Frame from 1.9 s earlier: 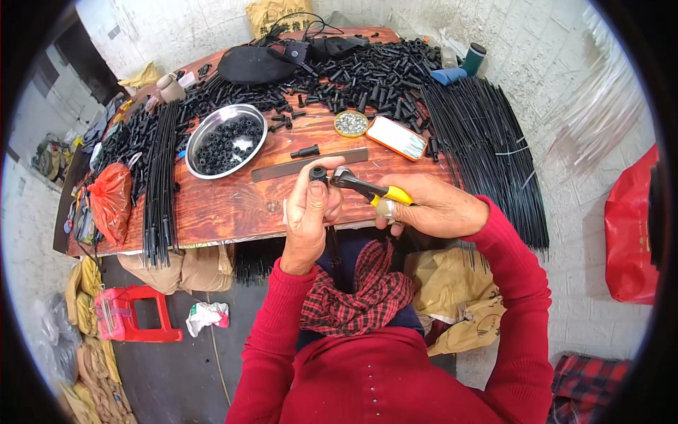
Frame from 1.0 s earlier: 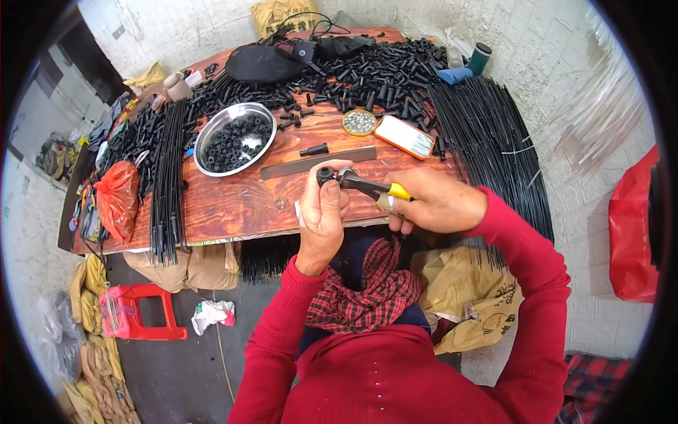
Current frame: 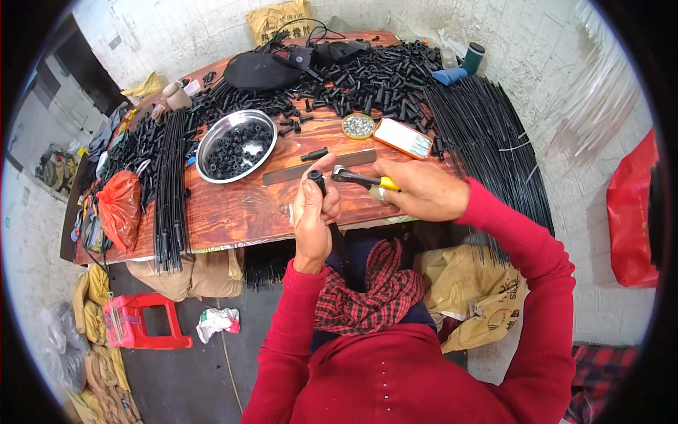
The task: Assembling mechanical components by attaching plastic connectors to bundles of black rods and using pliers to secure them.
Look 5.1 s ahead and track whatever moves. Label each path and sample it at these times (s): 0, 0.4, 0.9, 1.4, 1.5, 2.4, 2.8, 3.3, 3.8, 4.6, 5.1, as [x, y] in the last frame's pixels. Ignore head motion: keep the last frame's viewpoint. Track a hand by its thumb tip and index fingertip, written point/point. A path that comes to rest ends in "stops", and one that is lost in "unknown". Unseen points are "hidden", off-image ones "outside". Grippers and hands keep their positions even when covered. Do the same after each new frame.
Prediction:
yellow-handled pliers: [366, 180] [378, 180] [403, 183] [400, 180] [403, 182] [393, 182] stops
black rod bundle with connector: [328, 217] [339, 220] [353, 215] [224, 145] [158, 142] [175, 177] hidden hidden hidden hidden hidden
bunch of thin black rods: hidden hidden hidden hidden hidden hidden hidden hidden [472, 163] [480, 145] [481, 162]
left hand: [307, 177]/[330, 157] [326, 180]/[352, 170] [359, 223]/[356, 206] [288, 204]/[286, 181] [185, 178]/[184, 161] [158, 180]/[152, 172] [247, 190]/[250, 183] [333, 198]/[338, 195] [331, 201]/[336, 199] stops
right hand: [379, 192]/[380, 176] [399, 192]/[398, 178] [405, 191]/[409, 185] [410, 192]/[407, 170] [412, 192]/[410, 170] [405, 192]/[406, 171] [456, 167]/[464, 161] [467, 159]/[474, 162] [465, 156]/[473, 162] [479, 129]/[470, 135] [478, 152]/[477, 161]

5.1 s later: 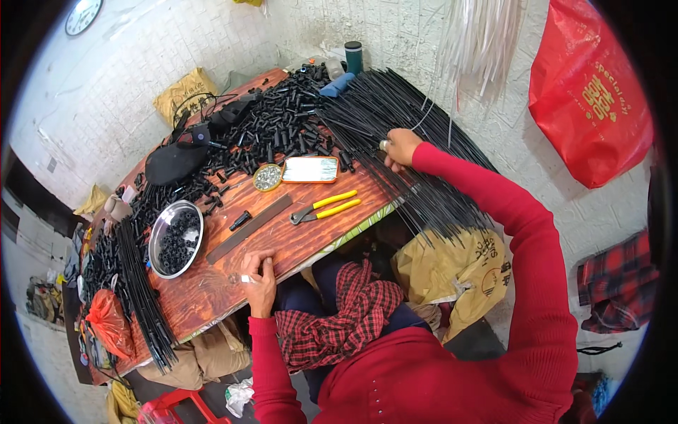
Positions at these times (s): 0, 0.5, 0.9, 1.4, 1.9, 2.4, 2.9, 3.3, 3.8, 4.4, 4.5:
bunch of thin black rods: [392, 155] [399, 158] [402, 143] [374, 90] [234, 140] [250, 234] [311, 274] [309, 282] [311, 284] [307, 291] [307, 291]
right hand: [384, 147]/[388, 155] [399, 155]/[400, 164] [395, 133]/[394, 141] [368, 67]/[357, 71] [234, 142]/[222, 146] [270, 249]/[261, 256] [320, 280]/[319, 287] [314, 283]/[314, 289] [315, 280]/[315, 287] [315, 279]/[321, 283] [315, 279]/[321, 283]

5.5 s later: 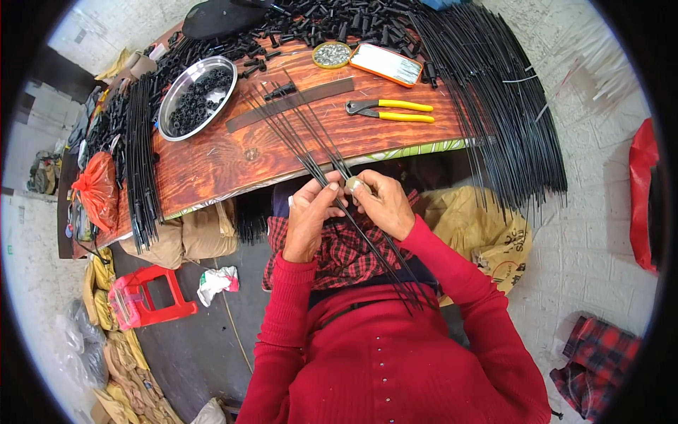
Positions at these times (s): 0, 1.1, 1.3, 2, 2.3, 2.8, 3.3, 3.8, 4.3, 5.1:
left hand: [335, 183]/[340, 176] [334, 185]/[340, 190] [333, 188]/[340, 193] [337, 190]/[345, 191] [336, 193]/[345, 192] [335, 190]/[345, 186] [333, 183]/[342, 183] [319, 169]/[340, 168] [327, 166]/[346, 167] [342, 187]/[350, 158]
right hand: [354, 184]/[354, 192] [451, 103]/[460, 107] [462, 86]/[464, 93] [477, 62]/[477, 66] [495, 48]/[489, 47] [429, 202]/[431, 198] [358, 218]/[357, 216] [342, 200]/[333, 212] [340, 195]/[328, 203] [350, 208]/[338, 221]

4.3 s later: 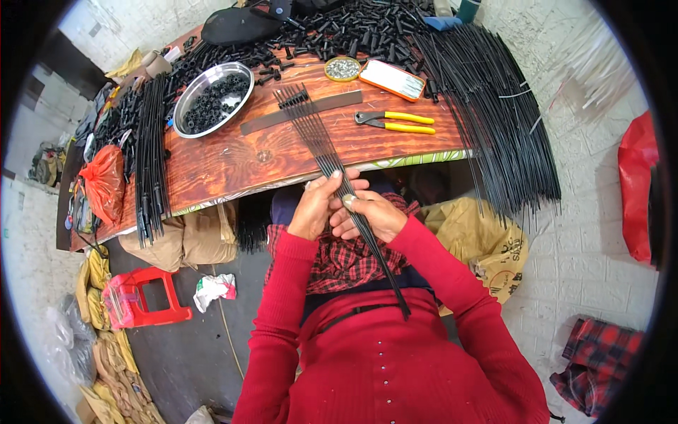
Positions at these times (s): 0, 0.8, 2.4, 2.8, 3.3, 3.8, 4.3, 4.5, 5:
bunch of thin black rods: [345, 194] [353, 194] [314, 149] [318, 144] [308, 156] [305, 145] [292, 138] [289, 139] [313, 140]
black plastic connector: [293, 100] [293, 100] hidden hidden [278, 88] hidden hidden hidden hidden
left hand: [336, 169]/[354, 172] [353, 186]/[361, 160] [308, 103]/[321, 87] [301, 91]/[315, 81] [305, 104]/[320, 90] [296, 94]/[310, 86] [295, 88]/[307, 76] stops
right hand: [347, 197]/[336, 204] [360, 203]/[348, 217] [325, 152]/[313, 169] [330, 147]/[318, 162] [324, 174]/[316, 186] [329, 188]/[326, 198] [326, 179]/[330, 182] [327, 181]/[332, 183] [347, 185]/[350, 189]

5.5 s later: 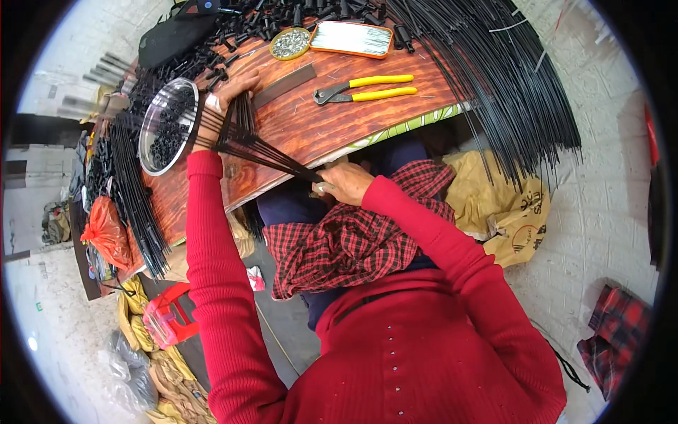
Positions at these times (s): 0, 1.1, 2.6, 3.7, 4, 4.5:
bunch of thin black rods: [265, 154] [280, 166] [295, 170] [263, 151] [260, 149] [260, 166]
left hand: [250, 95]/[260, 80] [268, 147]/[285, 110] [306, 172]/[313, 134] [268, 186]/[245, 104] [255, 160]/[260, 130] [251, 160]/[254, 139]
right hand: [320, 189]/[320, 187] [331, 192]/[324, 183] [333, 199]/[330, 184] [273, 168]/[268, 148] [276, 172]/[257, 146] [331, 62]/[331, 57]

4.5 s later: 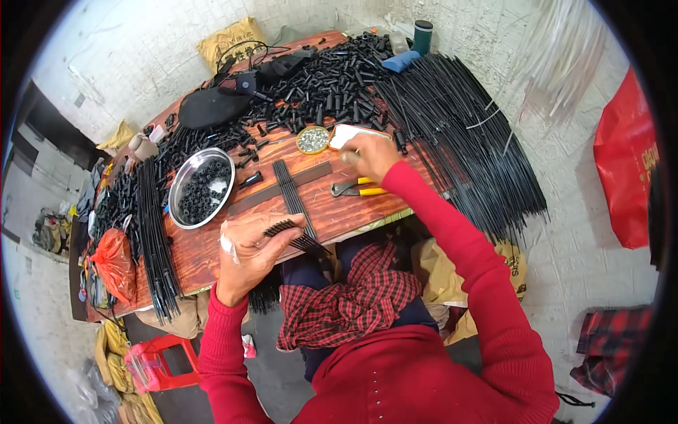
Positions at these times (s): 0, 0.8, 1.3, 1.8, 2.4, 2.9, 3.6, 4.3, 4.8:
thin silver wire: hidden [359, 138] [314, 209] [319, 203] [321, 203] [318, 207] [305, 211] [298, 205] [318, 238]
right hand: [345, 161]/[345, 157] [362, 135]/[366, 133] [348, 202]/[325, 199] [348, 201]/[329, 194] [352, 196]/[332, 190] [355, 195]/[331, 193] [327, 210]/[309, 200] [326, 220]/[308, 176] [305, 253]/[298, 242]

